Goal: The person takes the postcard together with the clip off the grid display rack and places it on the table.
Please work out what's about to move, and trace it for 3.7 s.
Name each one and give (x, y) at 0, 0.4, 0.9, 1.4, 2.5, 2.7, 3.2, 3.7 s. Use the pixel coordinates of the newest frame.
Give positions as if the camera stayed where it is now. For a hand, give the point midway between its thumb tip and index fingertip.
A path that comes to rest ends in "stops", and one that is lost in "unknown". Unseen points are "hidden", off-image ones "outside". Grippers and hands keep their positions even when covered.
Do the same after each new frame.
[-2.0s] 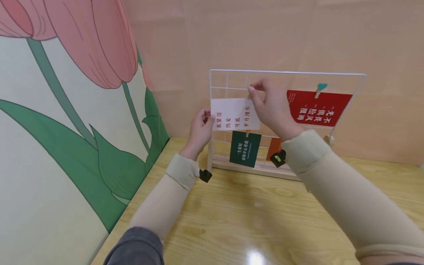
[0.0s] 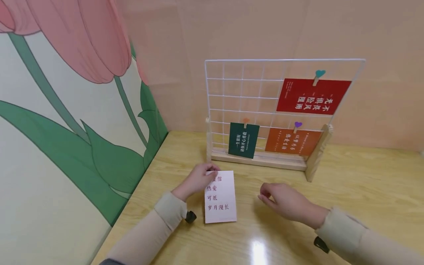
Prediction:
white postcard: (220, 197) (220, 209) (219, 220) (219, 222) (220, 226) stops
left hand: (227, 172) (228, 185) (227, 196) (226, 199) (264, 142) (269, 130) (287, 117) (293, 117)
right hand: (267, 198) (279, 218) (280, 227) (279, 227) (287, 148) (295, 133) (306, 110) (313, 85)

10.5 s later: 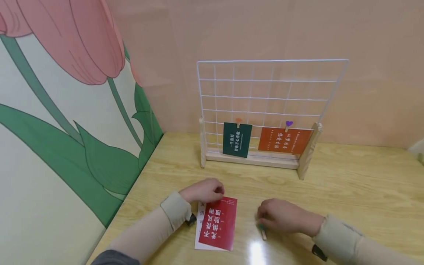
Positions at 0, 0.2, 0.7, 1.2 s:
left hand: (232, 197) (234, 182) (235, 150) (241, 147)
right hand: (266, 223) (260, 208) (250, 159) (252, 137)

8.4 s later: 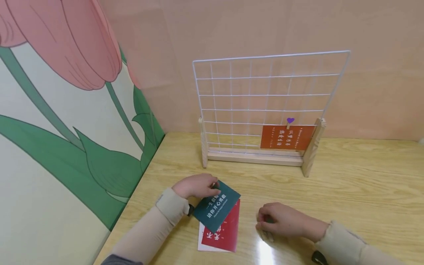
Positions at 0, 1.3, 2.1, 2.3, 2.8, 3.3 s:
left hand: (228, 191) (276, 150) (281, 146) (279, 146) (278, 142) (277, 142)
right hand: (266, 227) (291, 136) (291, 123) (292, 122) (296, 118) (297, 121)

